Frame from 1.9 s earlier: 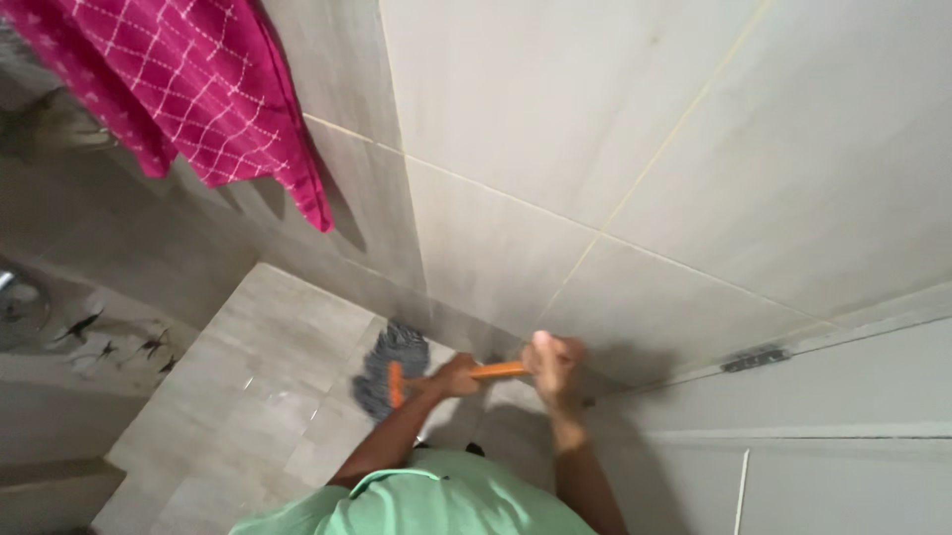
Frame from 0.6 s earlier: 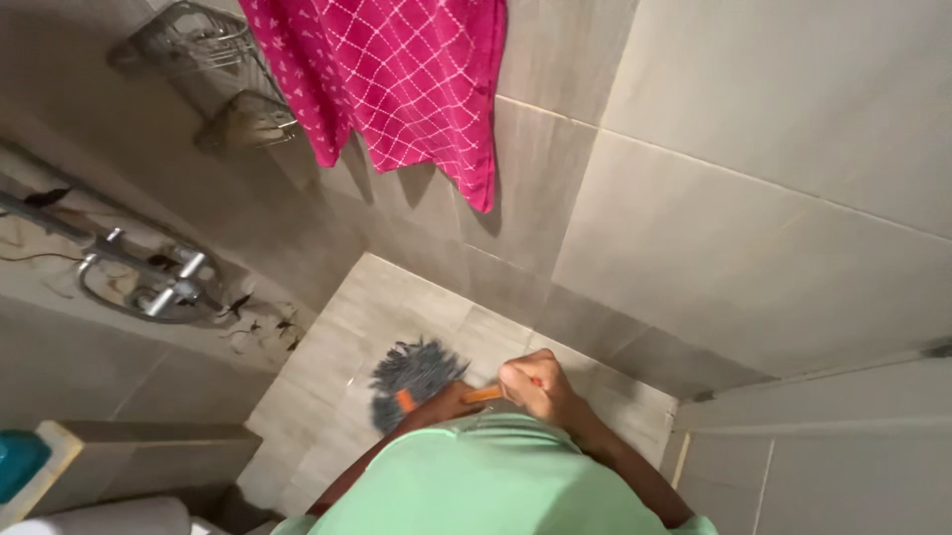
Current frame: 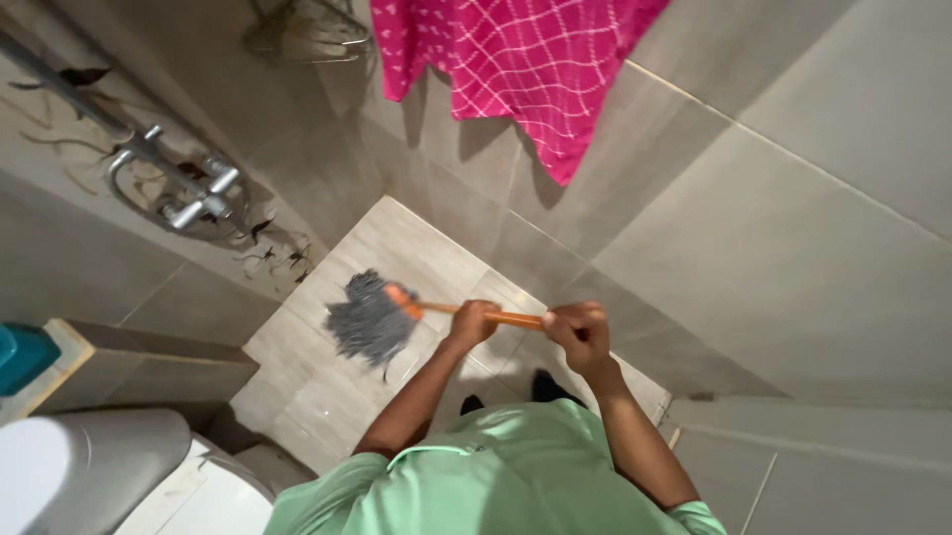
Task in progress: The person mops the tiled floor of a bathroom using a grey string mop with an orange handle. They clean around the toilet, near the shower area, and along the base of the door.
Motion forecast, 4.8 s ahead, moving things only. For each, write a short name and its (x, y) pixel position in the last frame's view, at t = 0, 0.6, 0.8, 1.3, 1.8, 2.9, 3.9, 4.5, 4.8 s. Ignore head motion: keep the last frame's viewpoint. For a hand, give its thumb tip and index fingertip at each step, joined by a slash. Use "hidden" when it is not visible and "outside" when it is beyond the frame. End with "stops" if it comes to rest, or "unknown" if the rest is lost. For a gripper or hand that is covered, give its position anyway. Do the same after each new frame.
grey string mop with orange handle: (402, 302) (342, 271) (313, 243) (332, 115) (214, 272) (234, 310) (281, 241) (323, 190) (367, 171)
left hand: (499, 310)/(498, 315) (420, 267)/(420, 264) (406, 229)/(406, 226) (402, 159)/(399, 158) (328, 225)/(326, 227) (335, 224)/(328, 230) (358, 195)/(355, 203) (400, 155)/(401, 156) (435, 150)/(433, 155)
right hand: (548, 317)/(566, 342) (448, 212)/(466, 232) (429, 166)/(448, 179) (354, 102)/(367, 104) (333, 146)/(357, 151) (337, 145)/(339, 150) (333, 93)/(358, 99) (385, 46)/(409, 63) (423, 19)/(446, 37)

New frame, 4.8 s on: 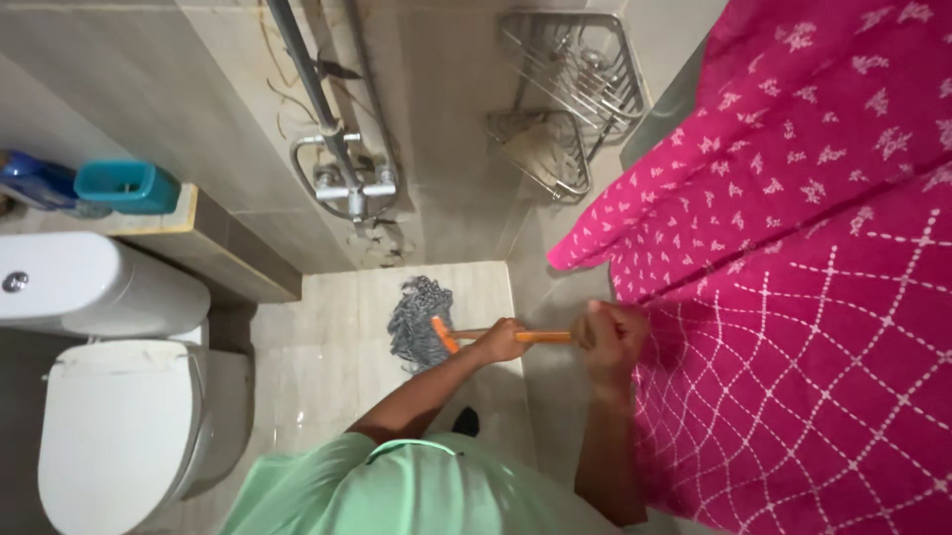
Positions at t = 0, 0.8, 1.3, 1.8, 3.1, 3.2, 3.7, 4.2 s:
grey string mop with orange handle: (442, 334) (309, 403) (421, 380) (204, 469) (465, 412) (492, 409) (291, 476) (444, 433)
left hand: (533, 340)/(529, 340) (434, 378)/(433, 375) (510, 389)/(503, 391) (358, 426)/(354, 428) (547, 411)/(553, 407) (554, 418)/(562, 415) (408, 436)/(410, 431) (540, 428)/(541, 425)
right hand: (593, 303)/(599, 338) (486, 362)/(496, 388) (525, 392)/(526, 426) (391, 420)/(405, 445) (567, 423)/(585, 451) (563, 435)/(584, 460) (450, 447)/(468, 466) (596, 456)/(601, 490)

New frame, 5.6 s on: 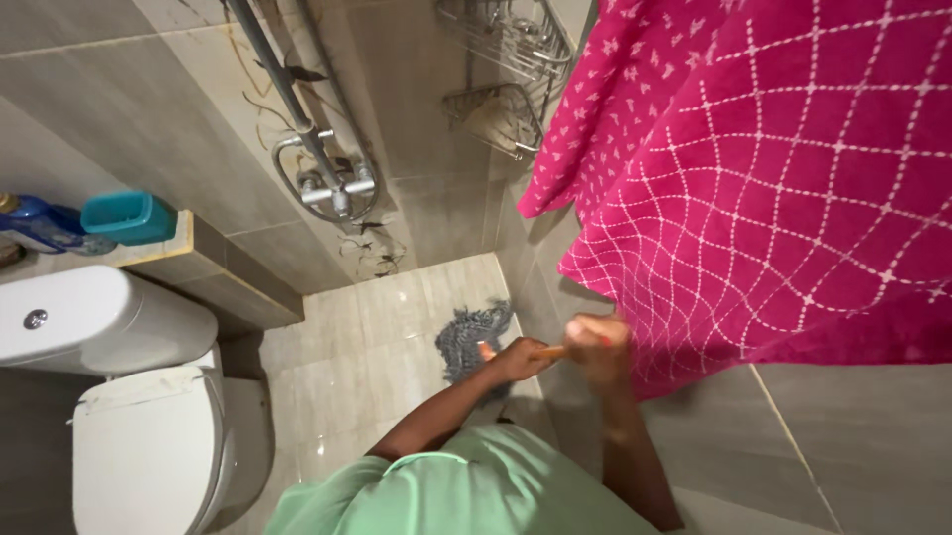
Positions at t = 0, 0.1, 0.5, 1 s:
grey string mop with orange handle: (485, 351) (445, 365) (271, 438) (461, 357)
left hand: (552, 363)/(553, 360) (528, 366)/(532, 362) (400, 392)/(394, 398) (534, 358)/(536, 358)
right hand: (579, 321)/(589, 348) (577, 323)/(584, 351) (450, 372)/(459, 385) (605, 327)/(588, 362)

